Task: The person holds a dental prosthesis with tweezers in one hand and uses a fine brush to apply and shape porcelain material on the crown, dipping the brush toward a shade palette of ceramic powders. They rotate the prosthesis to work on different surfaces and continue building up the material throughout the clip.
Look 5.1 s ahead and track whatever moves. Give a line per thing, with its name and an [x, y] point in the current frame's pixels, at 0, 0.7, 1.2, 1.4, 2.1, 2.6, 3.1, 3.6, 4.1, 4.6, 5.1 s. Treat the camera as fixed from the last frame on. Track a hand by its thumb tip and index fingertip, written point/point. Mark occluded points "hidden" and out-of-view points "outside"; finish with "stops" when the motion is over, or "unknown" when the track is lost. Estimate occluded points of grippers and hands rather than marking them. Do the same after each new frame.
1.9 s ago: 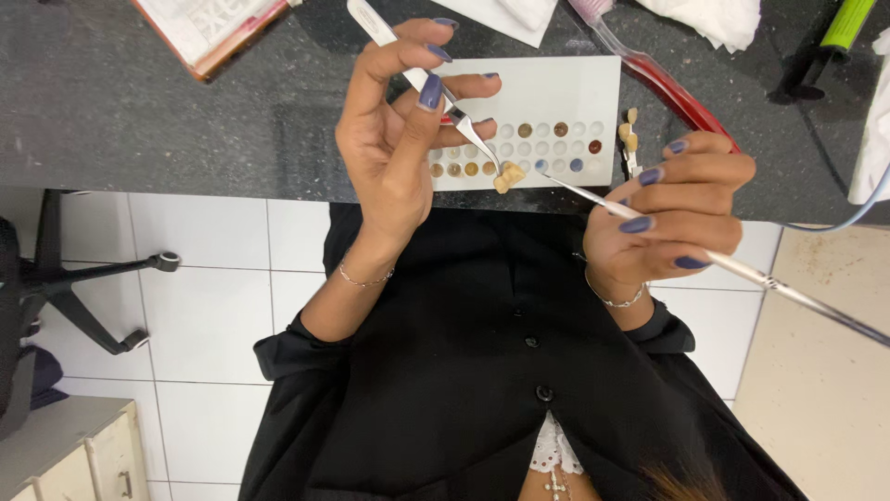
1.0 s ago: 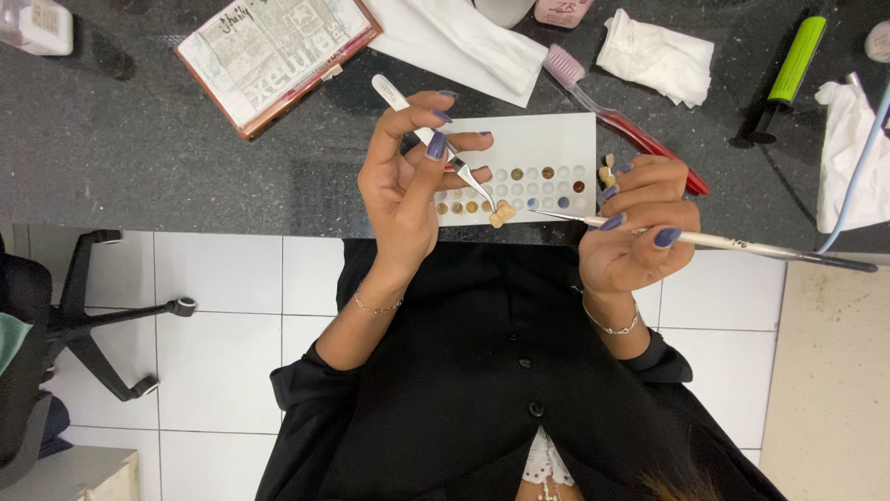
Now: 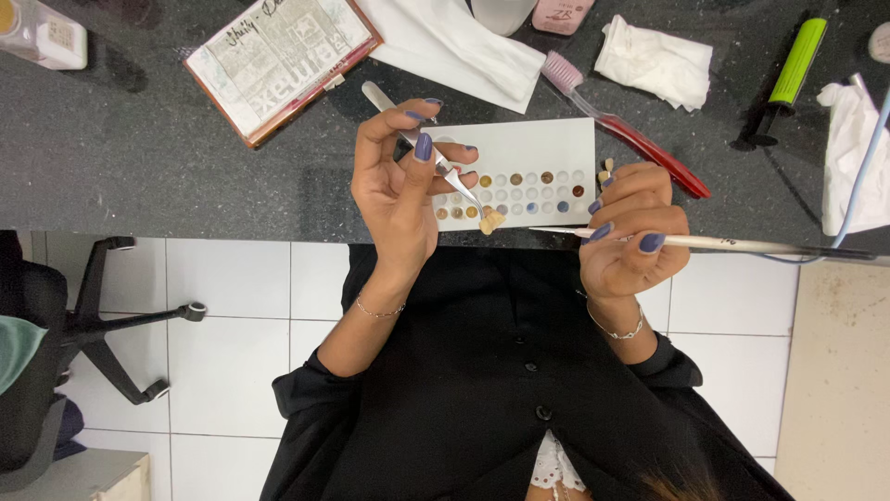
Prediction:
curved metal tweezers: [423, 145] [422, 150] [417, 149] [411, 150] [404, 152] [406, 151] [410, 144] stops
ivory dental prosthesis: [491, 220] [489, 226] [487, 224] [486, 222] [475, 229] stops
fine white-handled brush: [709, 244] [685, 241] [672, 234] [646, 227] [588, 227] [597, 230] [660, 240] stops
left hand: [430, 146]/[421, 118] [428, 153]/[420, 130] [423, 149]/[415, 125] [415, 149]/[405, 125] [397, 147]/[390, 128] [398, 145]/[386, 125] [399, 143]/[385, 115] stops
right hand: [651, 233]/[615, 226] [626, 229]/[599, 229] [615, 224]/[591, 224] [568, 221]/[570, 213] [505, 230]/[515, 219] [517, 226]/[523, 216] [618, 246]/[594, 224] [613, 245]/[589, 225] [607, 250]/[584, 229] stops

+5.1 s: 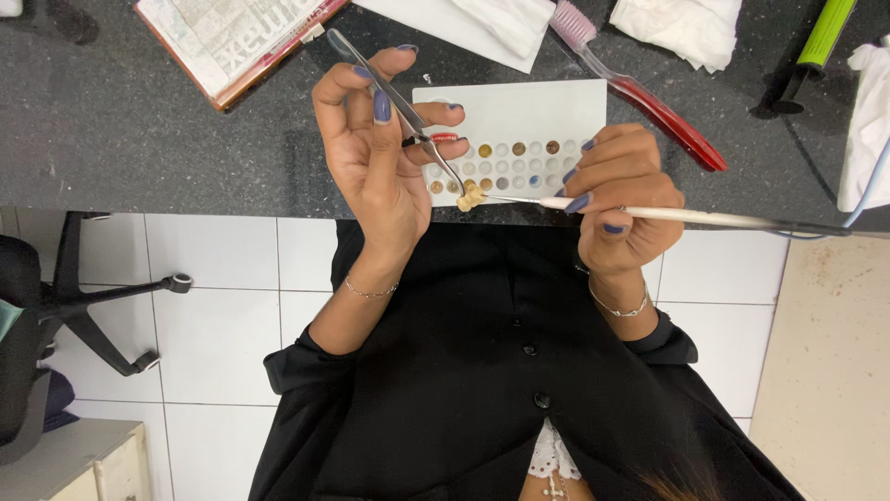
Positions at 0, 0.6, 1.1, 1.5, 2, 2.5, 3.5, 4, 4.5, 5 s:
curved metal tweezers: [402, 106] [402, 103] [406, 107] [408, 106] [403, 104] [386, 115] [404, 121] [411, 114] [401, 143] [375, 159]
ivory dental prosthesis: [470, 199] [471, 196] [474, 203] [473, 205] [469, 203] [458, 215] [432, 226] [500, 179] [488, 236] [456, 236]
fine white-handled brush: [666, 214] [672, 202] [612, 170] [596, 167] [601, 165] [607, 173] [686, 233] [729, 204] [712, 230] [639, 227]
left hand: [386, 104]/[374, 78] [391, 102]/[380, 76] [395, 108]/[385, 84] [392, 103]/[386, 80] [383, 102]/[379, 78] [374, 112]/[369, 92] [386, 113]/[404, 84] [408, 78]/[397, 52] [405, 125]/[368, 46] [372, 124]/[345, 49]
right hand: [612, 221]/[588, 200] [635, 209]/[610, 187] [531, 174]/[538, 172] [515, 171]/[525, 168] [523, 168]/[533, 167] [523, 173]/[536, 171] [625, 242]/[615, 218] [711, 200]/[706, 195] [675, 226]/[668, 205] [600, 202]/[595, 190]

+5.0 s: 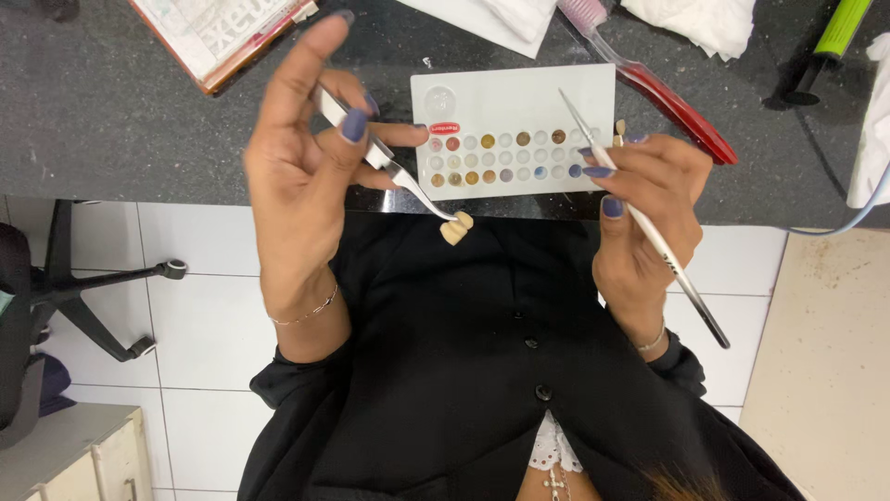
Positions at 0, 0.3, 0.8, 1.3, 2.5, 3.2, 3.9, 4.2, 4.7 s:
curved metal tweezers: [373, 147] [388, 154] [418, 118] [411, 111] [419, 126] stops
ivory dental prosthesis: [456, 228] [484, 233] [513, 169] [518, 160] [526, 173] stops
fine white-handled brush: [644, 221] [657, 237] [638, 239] [657, 231] [699, 288] [713, 283] [709, 273] [715, 273] [730, 270]
left hand: [369, 110]/[341, 30] [352, 139]/[349, 47] [380, 107]/[360, 30] [391, 98]/[296, 19] [404, 108]/[322, 35] [403, 110]/[318, 38] [404, 108]/[320, 39] [403, 109]/[319, 41] [400, 107]/[338, 37]
right hand: [604, 195]/[599, 183] [616, 203]/[616, 191] [593, 215]/[587, 200] [621, 208]/[618, 187] [641, 286]/[614, 229] [653, 275]/[632, 230] [647, 269]/[626, 227] [648, 263]/[622, 227] [660, 271]/[632, 229]

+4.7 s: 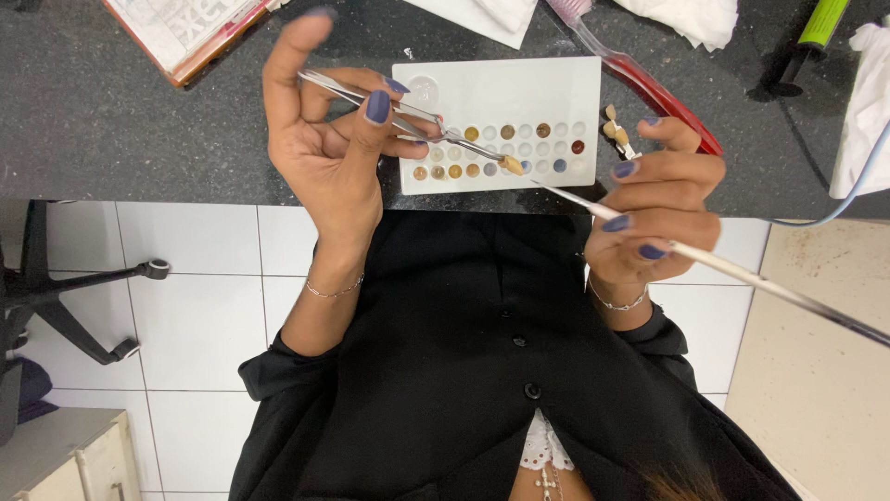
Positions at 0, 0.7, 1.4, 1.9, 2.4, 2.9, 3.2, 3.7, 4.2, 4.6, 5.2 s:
curved metal tweezers: [403, 114] [373, 108] [376, 119] [378, 118] [340, 108] [333, 91] [340, 85] [341, 113] [347, 109] [350, 105] [339, 102]
ivory dental prosthesis: [510, 164] [485, 166] [489, 176] [486, 175] [416, 194] [392, 168] [410, 160] [396, 209] [419, 202] [435, 189] [418, 189]
fine white-handled brush: [716, 262] [695, 231] [689, 234] [713, 228] [725, 162] [608, 188] [587, 182] [594, 183] [605, 174] [616, 185] [604, 159]
left hand: [383, 100]/[317, 26] [326, 94]/[330, 67] [338, 102]/[342, 84] [334, 96]/[340, 74] [294, 66]/[300, 35] [290, 58]/[298, 31] [292, 54]/[303, 26] [295, 61]/[307, 38] [299, 62]/[310, 38] [301, 65]/[302, 30] [280, 60]/[290, 23]
right hand: [647, 264]/[620, 222] [636, 228]/[618, 201] [633, 240]/[612, 211] [663, 228]/[644, 201] [686, 156]/[679, 146] [550, 188]/[552, 175] [533, 185]/[540, 174] [540, 186]/[548, 173] [593, 180]/[595, 164] [616, 195]/[616, 177] [632, 165]/[637, 146]

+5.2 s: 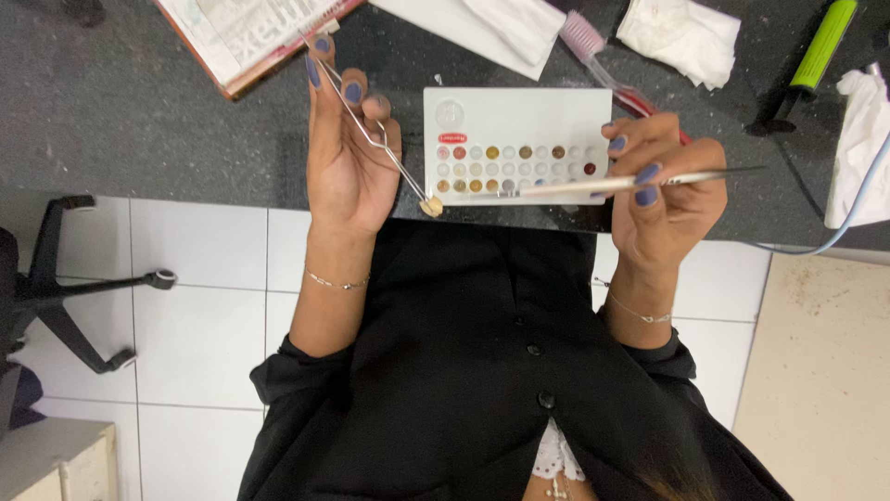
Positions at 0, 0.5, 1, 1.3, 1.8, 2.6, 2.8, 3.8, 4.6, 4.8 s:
curved metal tweezers: [364, 122] [365, 119] [369, 129] [370, 139] [394, 158] stops
ivory dental prosthesis: [432, 206] [437, 206] [436, 214] [434, 244] [451, 267] stops
fine white-handled brush: [612, 184] [600, 191] [603, 186] [603, 190] [620, 219] [619, 220] stops
left hand: [314, 82]/[326, 50] [320, 84]/[333, 56] [322, 84]/[342, 66] [332, 95]/[351, 90] [356, 107]/[378, 113] [358, 106]/[380, 111] stops
right hand: [638, 189]/[643, 173] [668, 186]/[648, 178] [671, 178]/[646, 174] [672, 182]/[647, 178] [709, 198]/[665, 205] [708, 201]/[666, 208] [707, 206]/[663, 211] stops

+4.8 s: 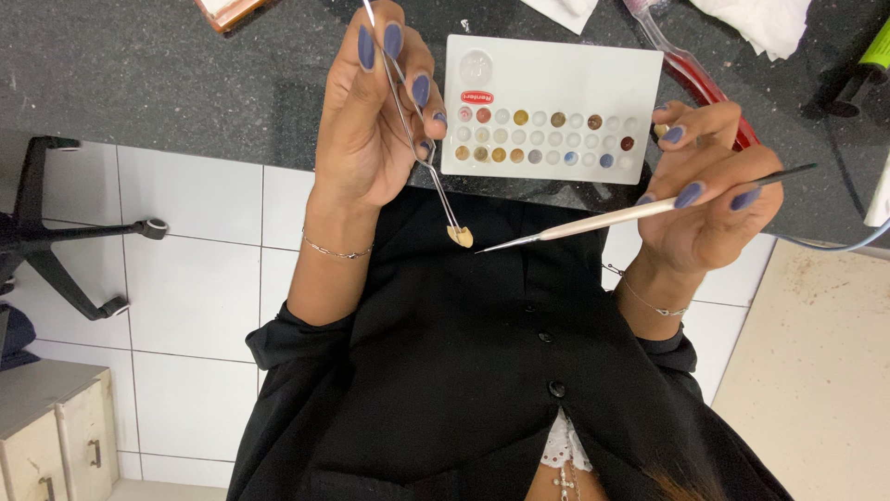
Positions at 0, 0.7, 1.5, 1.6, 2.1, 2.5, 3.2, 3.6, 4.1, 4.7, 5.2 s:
curved metal tweezers: [406, 110] [459, 112] [457, 110] [457, 111] [457, 111] [462, 109] [463, 108] [462, 107] [461, 102] [461, 100] [416, 116]
ivory dental prosthesis: [460, 235] [493, 229] [493, 228] [493, 229] [489, 232] [496, 226] [497, 225] [498, 224] [505, 215] [506, 215] [436, 243]
fine white-handled brush: [645, 209] [693, 214] [690, 212] [690, 212] [691, 214] [686, 217] [687, 216] [688, 217] [686, 219] [693, 217] [733, 190]
left hand: [371, 50]/[398, 57] [451, 70]/[470, 46] [451, 66]/[467, 56] [451, 65]/[467, 55] [453, 67]/[470, 48] [456, 65]/[471, 51] [458, 64]/[473, 48] [460, 64]/[470, 49] [451, 57]/[462, 43] [450, 55]/[462, 45] [394, 37]/[428, 54]
right hand: [743, 199]/[693, 198] [797, 213]/[738, 207] [791, 213]/[732, 206] [789, 212]/[728, 210] [789, 212]/[732, 208] [783, 219]/[727, 210] [778, 222]/[723, 213] [779, 226]/[722, 216] [778, 227]/[723, 216] [786, 227]/[730, 213] [836, 193]/[786, 192]

